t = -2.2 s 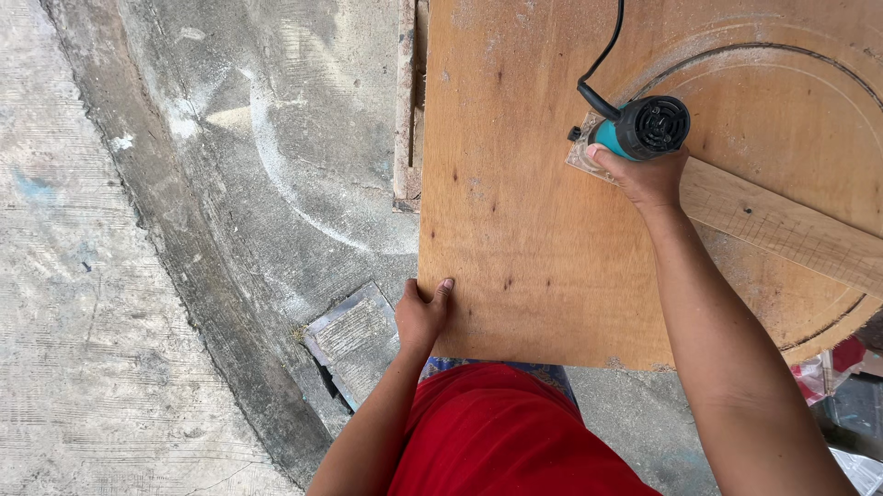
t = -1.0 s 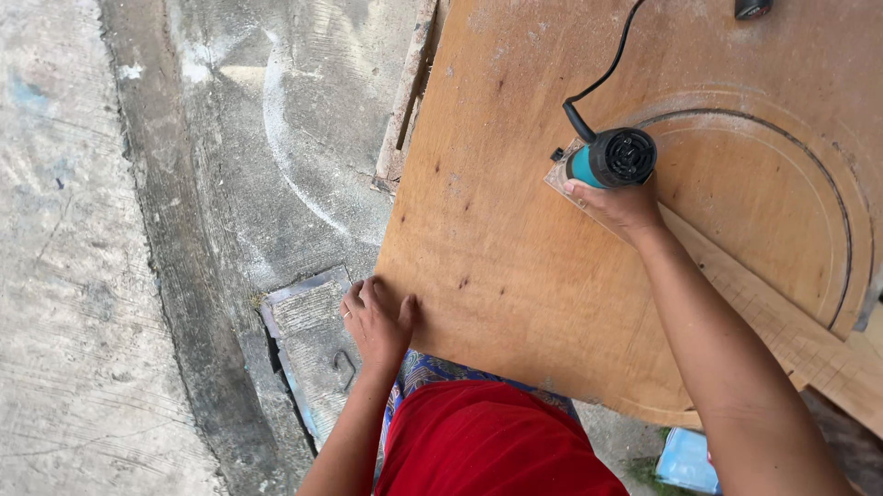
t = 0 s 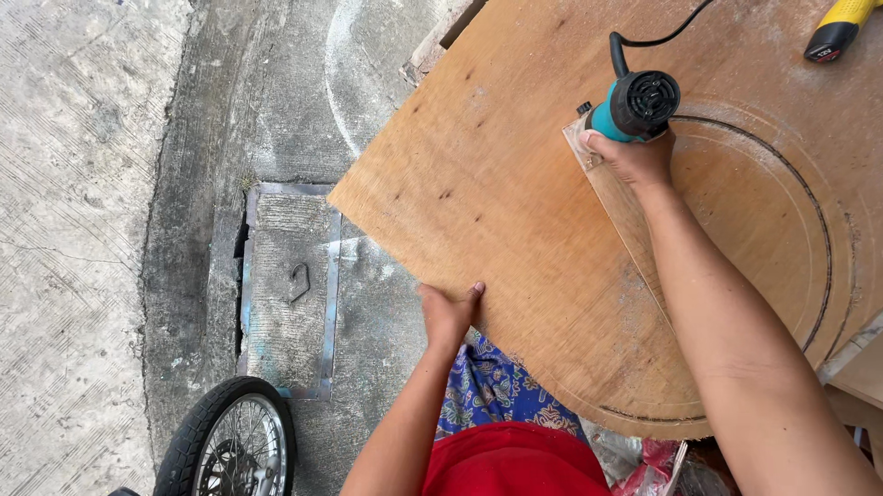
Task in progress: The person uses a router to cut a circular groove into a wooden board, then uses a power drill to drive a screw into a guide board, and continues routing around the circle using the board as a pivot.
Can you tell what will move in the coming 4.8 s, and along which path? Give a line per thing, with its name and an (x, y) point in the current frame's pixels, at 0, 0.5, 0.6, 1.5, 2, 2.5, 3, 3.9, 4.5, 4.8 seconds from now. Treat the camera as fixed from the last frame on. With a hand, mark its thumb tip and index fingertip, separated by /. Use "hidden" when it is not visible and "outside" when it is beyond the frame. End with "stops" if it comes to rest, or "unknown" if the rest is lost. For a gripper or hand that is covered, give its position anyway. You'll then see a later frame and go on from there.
long wooden guide board: (648, 269) (650, 271) (653, 273) (654, 271) (654, 269) (652, 271) (650, 262) (647, 248) (810, 387) (800, 370)
left hand: (480, 284)/(441, 289) (481, 284)/(442, 289) (482, 284)/(441, 289) (482, 281)/(441, 288) (482, 281)/(441, 287) (482, 281)/(441, 286) (482, 283)/(443, 288) (482, 303)/(443, 308) (644, 169)/(635, 102) (635, 165)/(656, 99)
right hand: (588, 132)/(612, 113) (587, 133)/(613, 114) (586, 134)/(613, 113) (587, 139)/(613, 114) (586, 139)/(614, 112) (585, 140)/(613, 114) (583, 135)/(610, 112) (588, 140)/(615, 111) (605, 143)/(670, 86) (691, 224)/(715, 212)

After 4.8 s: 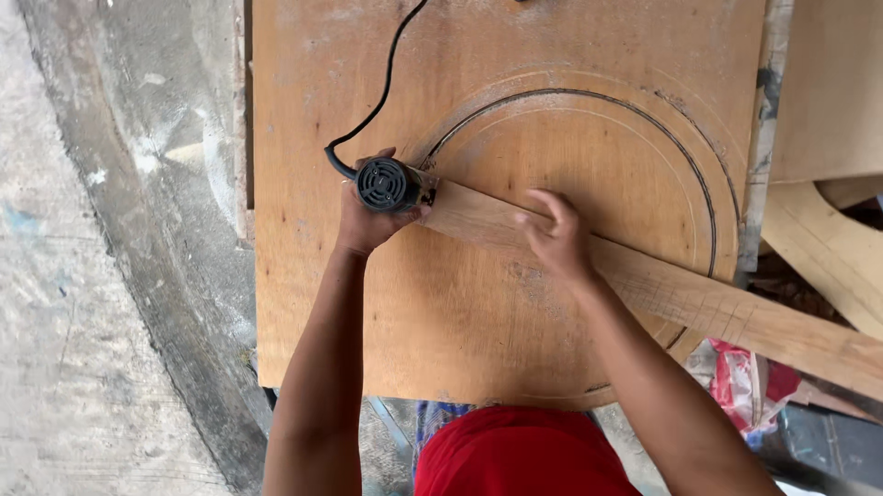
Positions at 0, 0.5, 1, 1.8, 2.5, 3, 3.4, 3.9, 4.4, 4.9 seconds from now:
long wooden guide board: (669, 292) (647, 284) (634, 281) (628, 277) (629, 276) (627, 276) (633, 278) (672, 288) stops
left hand: (428, 212)/(398, 158) (420, 205)/(407, 166) (423, 206)/(408, 171) stops
right hand: (515, 216)/(524, 192) (533, 265)/(561, 226) (534, 270)/(556, 224) stops

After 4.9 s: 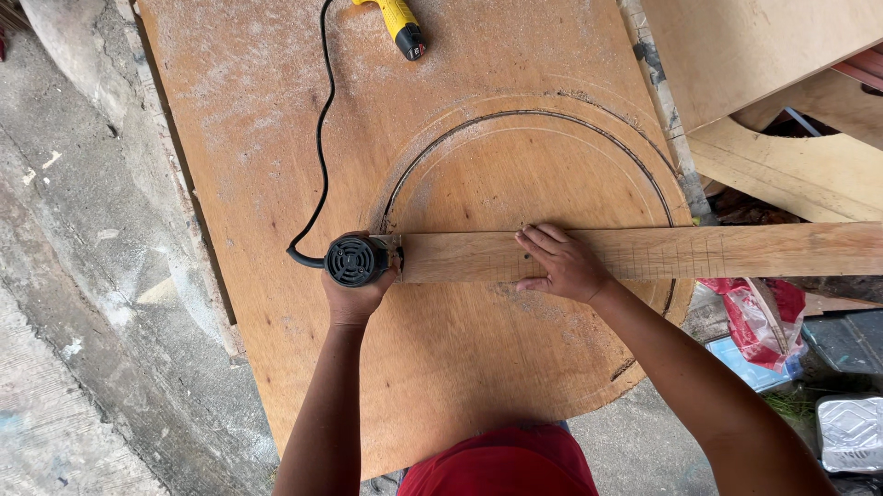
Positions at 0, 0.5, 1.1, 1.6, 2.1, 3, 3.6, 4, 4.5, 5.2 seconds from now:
long wooden guide board: (639, 254) (631, 254) (610, 255) (588, 260) (580, 261) (580, 261) (576, 259) (522, 278) (517, 294) (534, 287)
left hand: (400, 265)/(367, 241) (399, 267)/(368, 242) (397, 266)/(365, 243) (396, 269)/(365, 243) (390, 268)/(363, 248) (396, 271)/(364, 248) (395, 271)/(358, 247) (393, 270)/(357, 249) (394, 271)/(362, 258) (392, 274)/(358, 258)
right hand: (515, 289)/(518, 236) (515, 290)/(518, 237) (515, 289)/(516, 236) (514, 290)/(513, 237) (512, 288)/(513, 238) (515, 287)/(517, 239) (515, 285)/(515, 240) (499, 283)/(497, 233) (379, 317)/(382, 277) (397, 269)/(408, 236)

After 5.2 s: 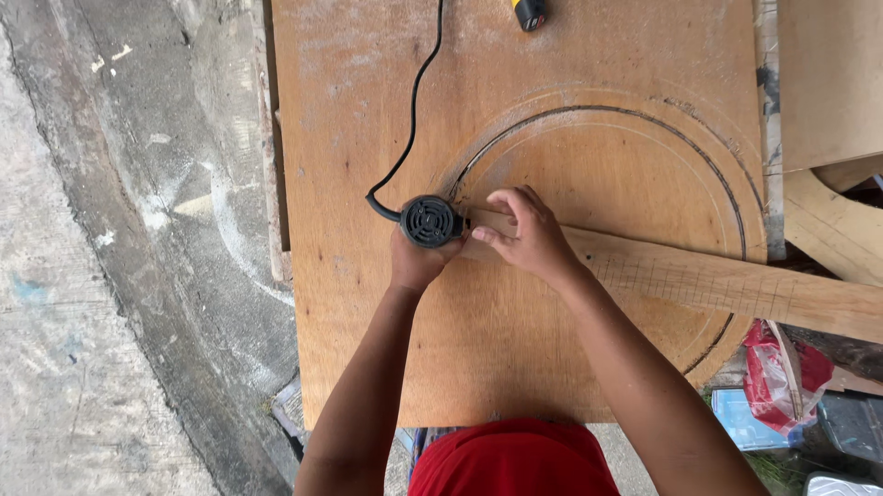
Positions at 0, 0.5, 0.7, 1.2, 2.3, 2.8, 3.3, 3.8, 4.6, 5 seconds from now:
long wooden guide board: (676, 274) (650, 285) stops
yellow cordless drill: (527, 11) (527, 11) (527, 11) outside (734, 318) (681, 295) (662, 276) (645, 257) stops
left hand: (464, 237)/(435, 213) (484, 284)/(431, 266) (528, 292)/(526, 279) (553, 260)/(554, 255) (558, 294)/(574, 255) (563, 301)/(579, 257) (565, 296)/(580, 258) (564, 291)/(581, 258) (573, 296)/(579, 258) (570, 298)/(578, 258)
right hand: (475, 233)/(491, 203) (532, 155)/(538, 144) (540, 90)/(547, 81) (515, 3)/outside (702, 316)/(700, 326) (658, 307)/(664, 312) (647, 303)/(661, 288) (653, 293)/(667, 268) (655, 295)/(672, 269) (646, 297)/(662, 268)

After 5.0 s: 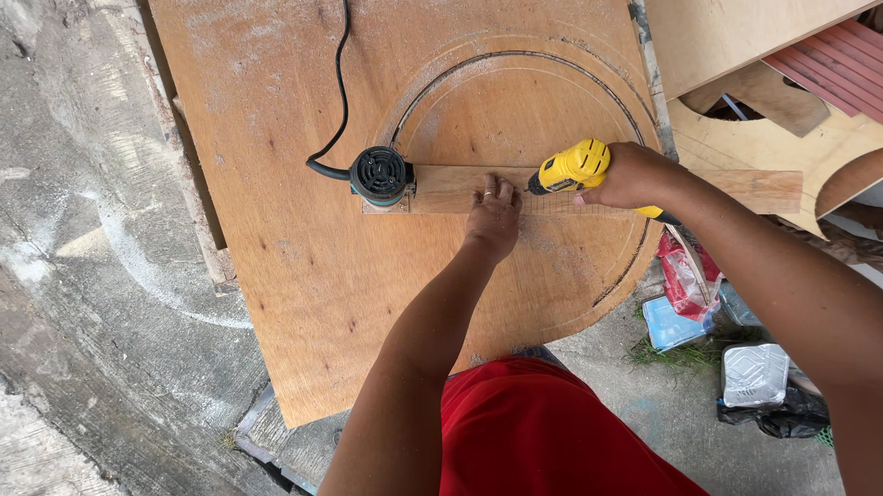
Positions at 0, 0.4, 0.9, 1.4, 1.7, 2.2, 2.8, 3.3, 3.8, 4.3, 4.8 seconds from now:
yellow cordless drill: (577, 169) (583, 169) (578, 166) (622, 113) (663, 99) (652, 127) (618, 164) (613, 151) (636, 48) outside outside
left hand: (516, 231)/(515, 194) (519, 233)/(516, 193) (519, 233)/(515, 194) (520, 234)/(514, 193) (545, 245)/(517, 194) (540, 250)/(516, 193) (538, 250)/(516, 194) (538, 249)/(517, 194) (540, 246)/(519, 192) stops
right hand: (584, 201)/(590, 175) (584, 202)/(592, 177) (581, 201)/(588, 178) (596, 166)/(614, 144) (607, 163)/(604, 144) (596, 187)/(599, 169) (587, 198)/(593, 190) (590, 194)/(595, 177) (587, 127)/(598, 112) (514, 20)/outside (497, 3)/outside

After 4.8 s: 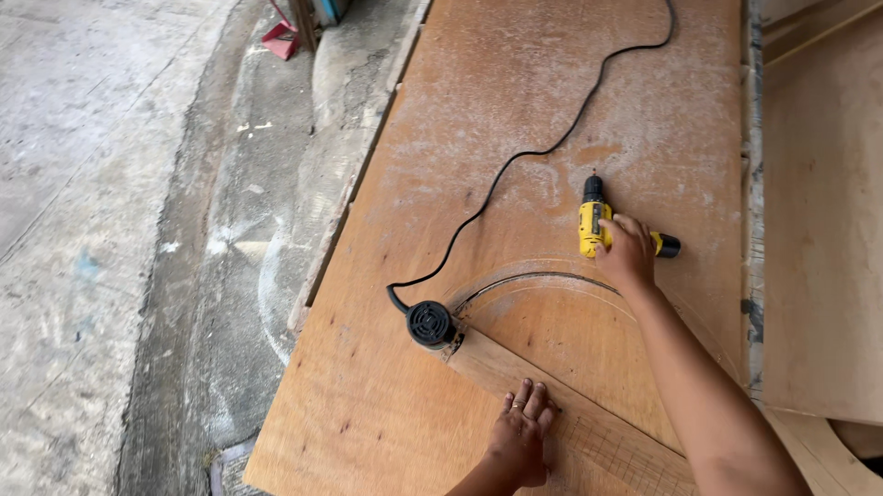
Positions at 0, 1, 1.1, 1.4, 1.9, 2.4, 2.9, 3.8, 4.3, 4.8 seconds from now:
long wooden guide board: (607, 438) (607, 438) (607, 438) (607, 438) (645, 475) (641, 469) (642, 476) outside outside outside
yellow cordless drill: (600, 227) (498, 338) stops
large plywood sheet: (545, 220) (498, 325) (496, 331) (487, 328) (485, 332) (488, 320) (495, 343) (507, 395) (500, 408) (500, 408)
left hand: (545, 468)/(553, 404) (259, 470)/(236, 463) (256, 475)/(235, 464) (270, 454)/(263, 453) (282, 409)/(282, 416) (281, 405)/(280, 420) (282, 429)/(270, 459) (296, 492)/outside (289, 495)/outside outside
right hand: (600, 247)/(602, 220) (469, 470)/(475, 440) (478, 475)/(487, 444) outside outside outside outside outside outside outside

